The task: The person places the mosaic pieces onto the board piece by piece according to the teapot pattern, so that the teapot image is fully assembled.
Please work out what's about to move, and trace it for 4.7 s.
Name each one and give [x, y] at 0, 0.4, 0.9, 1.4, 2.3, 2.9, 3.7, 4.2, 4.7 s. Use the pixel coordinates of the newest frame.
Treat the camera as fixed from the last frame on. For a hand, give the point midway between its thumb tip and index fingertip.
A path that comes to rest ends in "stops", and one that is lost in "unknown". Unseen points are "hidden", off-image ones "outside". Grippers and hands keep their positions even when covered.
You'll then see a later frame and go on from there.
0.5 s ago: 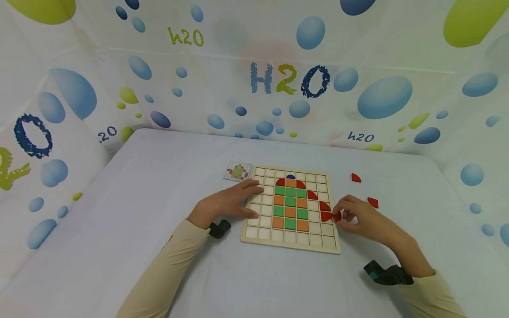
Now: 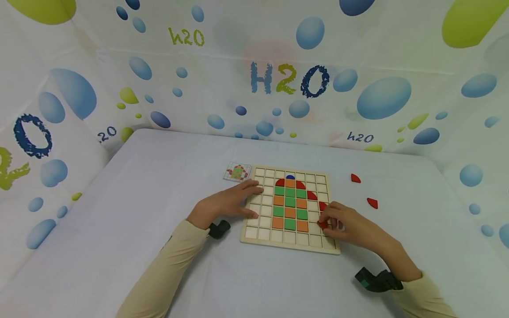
red quarter-circle mosaic piece: [372, 203] [372, 203] [372, 203] [372, 203] [372, 203] [373, 201] [368, 203] [357, 204] [341, 205]
right hand: [316, 229] [308, 232] [310, 228] [324, 217] [355, 206] [362, 207] [357, 207] [346, 208] [330, 210]

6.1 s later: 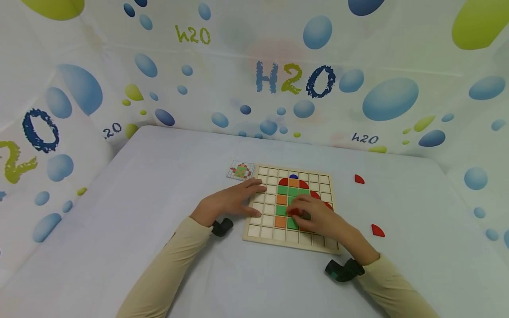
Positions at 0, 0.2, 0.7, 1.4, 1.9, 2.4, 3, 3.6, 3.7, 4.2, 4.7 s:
red quarter-circle mosaic piece: [294, 212] [287, 212] [274, 209] [270, 208] stops
right hand: [282, 216] [275, 216] [263, 213] [262, 212] [268, 213] [280, 214] [306, 201] [326, 192] [329, 191] [342, 186] [347, 183]

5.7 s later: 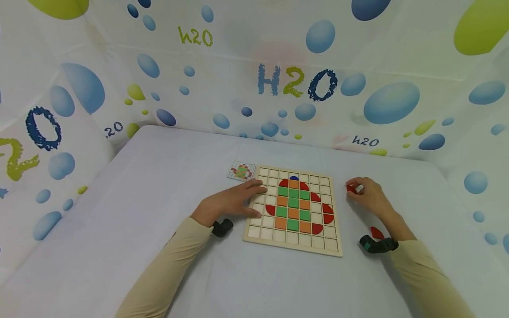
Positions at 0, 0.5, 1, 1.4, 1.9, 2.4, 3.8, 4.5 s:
red quarter-circle mosaic piece: [351, 188] [341, 193] [333, 195] [322, 199] [308, 201] [290, 203] [268, 201] [269, 201]
right hand: [342, 189] [332, 194] [324, 196] [311, 200] [297, 204] [280, 206] [260, 204] [273, 209]

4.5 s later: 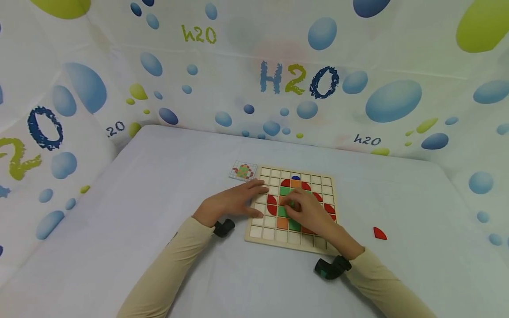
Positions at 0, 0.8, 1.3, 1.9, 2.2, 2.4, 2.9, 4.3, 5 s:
red quarter-circle mosaic piece: [379, 233] [379, 233] hidden hidden hidden [379, 231] [377, 231] [336, 217] [310, 212]
right hand: [276, 207] [303, 214] [327, 222] [349, 225] [358, 228] [364, 233] [366, 234] [327, 220] [299, 216]

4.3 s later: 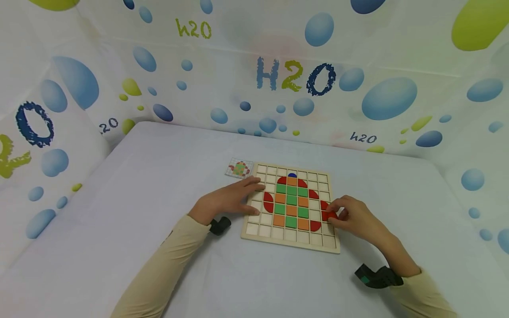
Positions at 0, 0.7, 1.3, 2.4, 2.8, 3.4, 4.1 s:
red quarter-circle mosaic piece: [332, 215] [306, 210] [290, 207] [268, 195] [263, 196] [259, 195] hidden
right hand: [323, 217] [295, 214] [278, 210] [258, 200] [253, 202] [252, 199] unknown

